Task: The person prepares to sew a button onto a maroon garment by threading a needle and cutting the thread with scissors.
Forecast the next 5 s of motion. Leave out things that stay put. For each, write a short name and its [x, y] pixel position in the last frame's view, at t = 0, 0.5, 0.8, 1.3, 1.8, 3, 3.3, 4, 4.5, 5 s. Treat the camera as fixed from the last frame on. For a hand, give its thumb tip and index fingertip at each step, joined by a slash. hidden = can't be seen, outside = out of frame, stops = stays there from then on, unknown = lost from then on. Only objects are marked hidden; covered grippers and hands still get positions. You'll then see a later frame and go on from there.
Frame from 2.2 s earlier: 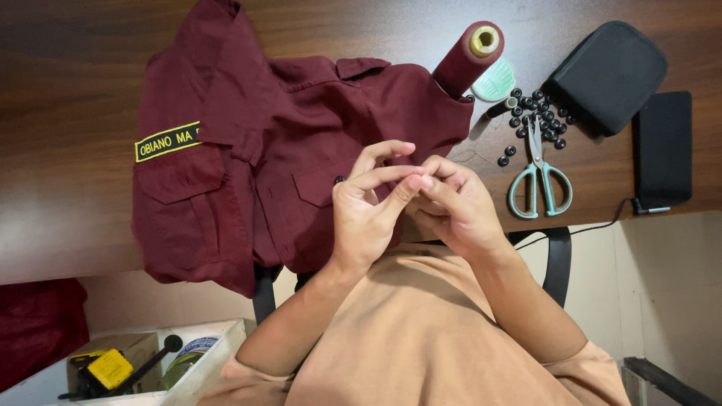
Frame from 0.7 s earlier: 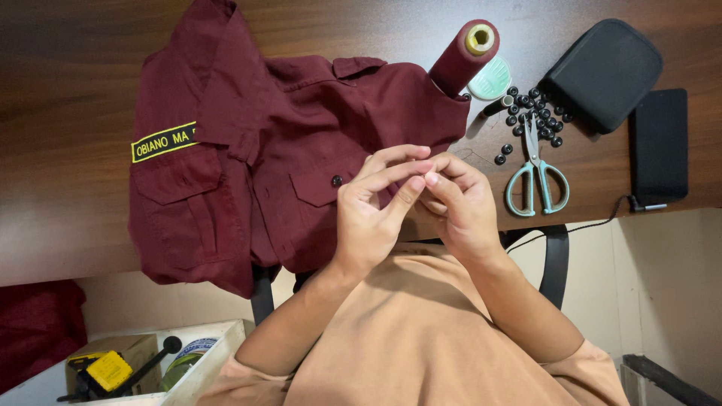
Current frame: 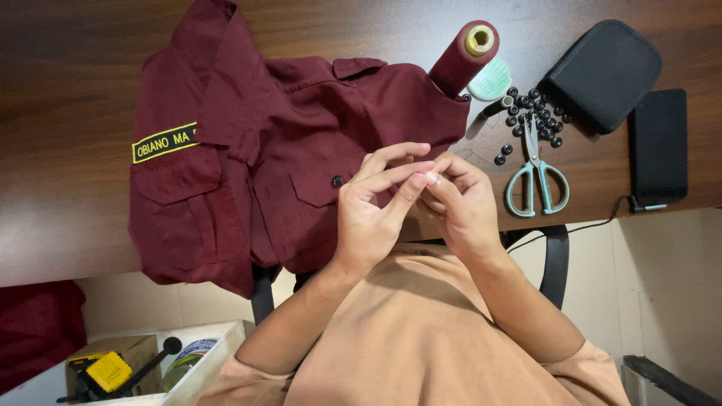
maroon thread with sewing needle: [430, 170] [422, 171] [411, 161] [457, 151] [416, 178] [428, 171] stops
left hand: [425, 179]/[429, 162] [416, 171]/[424, 166] [330, 128]/[346, 137] [274, 119]/[284, 126] [405, 176]/[407, 176] [402, 159]/[397, 147] [418, 178]/[426, 162] [398, 156]/[399, 157] [414, 174]/[418, 161] [413, 171]/[412, 159]
right hand: [430, 174]/[430, 181] [428, 179]/[425, 183] [440, 172]/[437, 172] [490, 153]/[495, 154] [445, 185]/[446, 150] [432, 171]/[433, 172] [432, 177]/[433, 177] [434, 172]/[439, 174] [433, 177]/[434, 170] [431, 170]/[437, 172]

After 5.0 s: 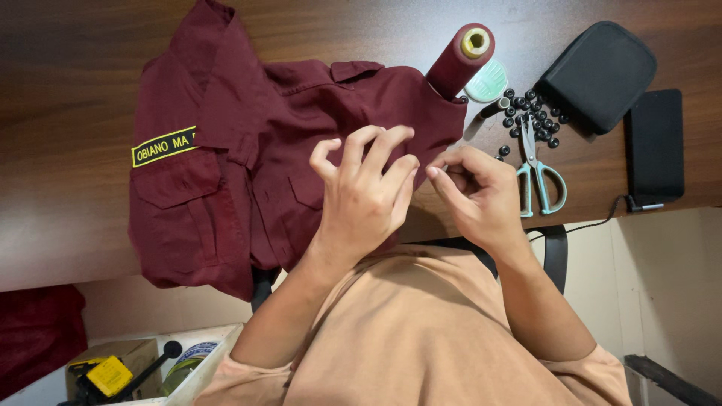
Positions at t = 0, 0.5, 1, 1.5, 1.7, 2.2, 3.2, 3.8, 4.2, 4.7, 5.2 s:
left hand: [413, 171]/[412, 159] [419, 175]/[417, 168] [420, 168]/[428, 168] [431, 176]/[435, 169] [424, 169]/[427, 162] [428, 168]/[423, 164] [425, 166]/[423, 155] [426, 172]/[421, 165] [423, 170]/[418, 167] [425, 174]/[418, 160] [427, 176]/[421, 164]
right hand: [430, 170]/[437, 172] [435, 170]/[439, 170] [441, 176]/[435, 169] [433, 182]/[436, 175] [436, 176]/[442, 171] [440, 169]/[446, 164] [434, 158]/[426, 162] [440, 163]/[432, 164] [429, 170]/[432, 159] [432, 166]/[433, 166] [433, 169]/[435, 167]

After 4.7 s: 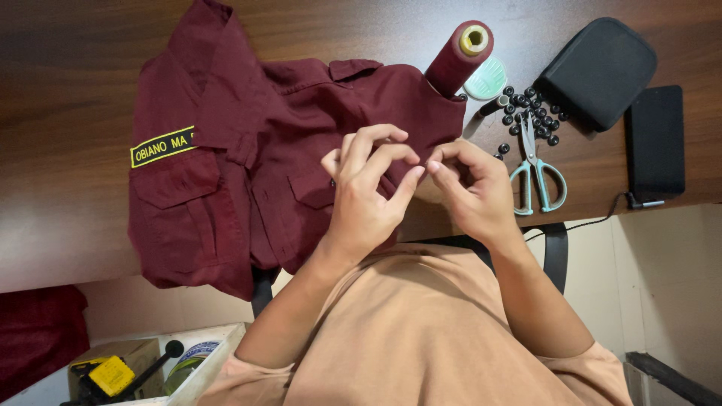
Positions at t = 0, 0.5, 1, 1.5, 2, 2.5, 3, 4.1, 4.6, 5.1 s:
maroon thread with sewing needle: [426, 167] [428, 166] [427, 168] [424, 166] [424, 164] [428, 164] [424, 165] [417, 165] [435, 180] [441, 180]
left hand: [423, 174]/[416, 160] [425, 176]/[419, 164] [423, 175]/[418, 168] [415, 170]/[411, 163] [412, 167]/[409, 162] [426, 178]/[429, 160] [418, 166]/[420, 158] [409, 158]/[409, 158] [398, 164]/[402, 152] [427, 180]/[424, 176]
right hand: [430, 166]/[432, 166] [432, 169]/[433, 167] [431, 173]/[431, 167] [431, 171]/[432, 167] [432, 169]/[432, 166] [433, 166]/[429, 165] [428, 170]/[424, 171] [426, 176]/[425, 176] [438, 168]/[437, 169] [448, 176]/[461, 159]

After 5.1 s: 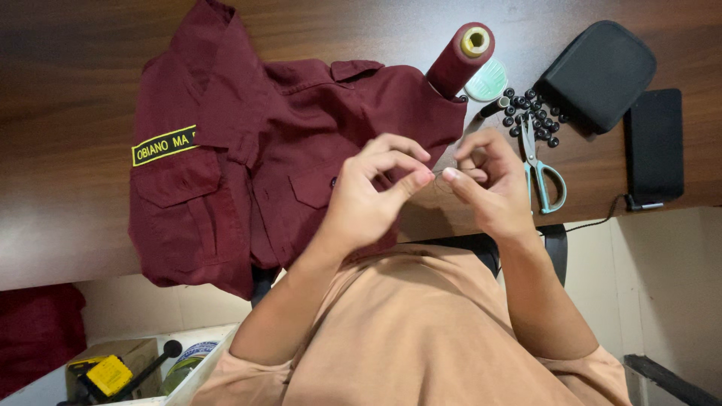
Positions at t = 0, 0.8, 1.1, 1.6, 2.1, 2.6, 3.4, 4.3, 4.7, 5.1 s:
maroon thread with sewing needle: [440, 180] [428, 167] [429, 165] [421, 169] [431, 161] [434, 168] [433, 168] [430, 163] [438, 166] [438, 165]
left hand: [427, 180]/[423, 176] [417, 170]/[427, 167] [420, 164]/[422, 158] [416, 164]/[409, 162] [423, 159]/[421, 155] [425, 162]/[426, 152] [425, 166]/[421, 160] [427, 171]/[421, 165] [434, 177]/[428, 164] [435, 170]/[428, 163]
right hand: [447, 177]/[460, 159] [428, 178]/[430, 172] [432, 173]/[439, 168] [425, 176]/[432, 166] [439, 156]/[440, 155] [437, 159]/[434, 158] [438, 166]/[437, 153] [434, 164]/[438, 160] [442, 161]/[441, 158] [441, 165]/[440, 161]

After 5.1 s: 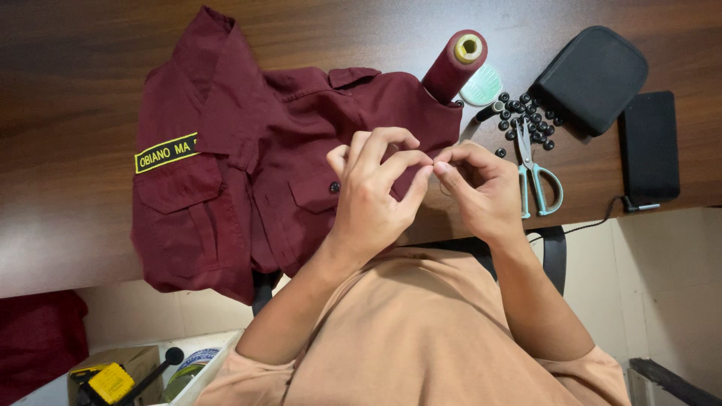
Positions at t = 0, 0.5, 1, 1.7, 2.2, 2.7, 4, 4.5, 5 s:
maroon thread with sewing needle: [435, 167] [433, 168] [436, 170] [431, 165] [427, 164] [424, 165] [418, 162] stops
left hand: [432, 172]/[426, 165] [425, 168]/[419, 160] [416, 165]/[414, 160] [424, 175]/[427, 163] [421, 167]/[422, 161] [417, 163]/[419, 157] [412, 158]/[414, 151] stops
right hand: [438, 168]/[438, 164] [439, 166]/[437, 163] [439, 166]/[437, 165] [437, 166]/[432, 174] [434, 169]/[429, 175] [431, 170]/[428, 174] [427, 171]/[423, 175] stops

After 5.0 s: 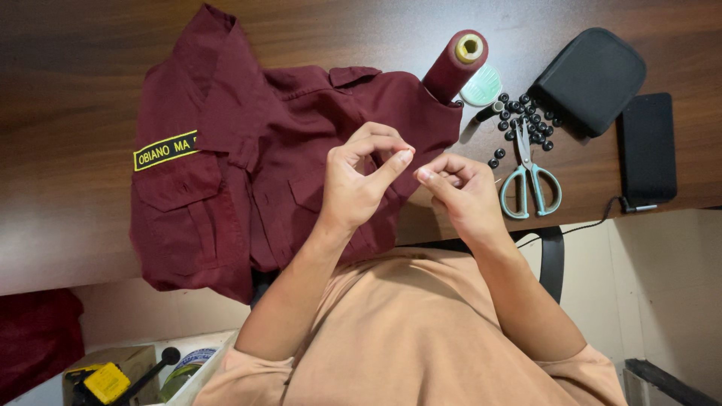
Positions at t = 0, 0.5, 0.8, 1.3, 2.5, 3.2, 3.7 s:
maroon thread with sewing needle: [415, 162] [423, 161] [421, 164] [420, 167] [427, 167] [437, 166] [506, 140]
left hand: [408, 156]/[410, 150] [412, 157]/[415, 149] [415, 156]/[418, 153] [412, 156]/[418, 152] [408, 154]/[408, 154] [392, 150]/[402, 140] [419, 199]/[426, 198]
right hand: [423, 173]/[423, 181] [434, 167]/[427, 172] [431, 170]/[426, 175] [429, 176]/[422, 178] [440, 168]/[435, 175] [446, 163]/[442, 170] [532, 129]/[526, 134]

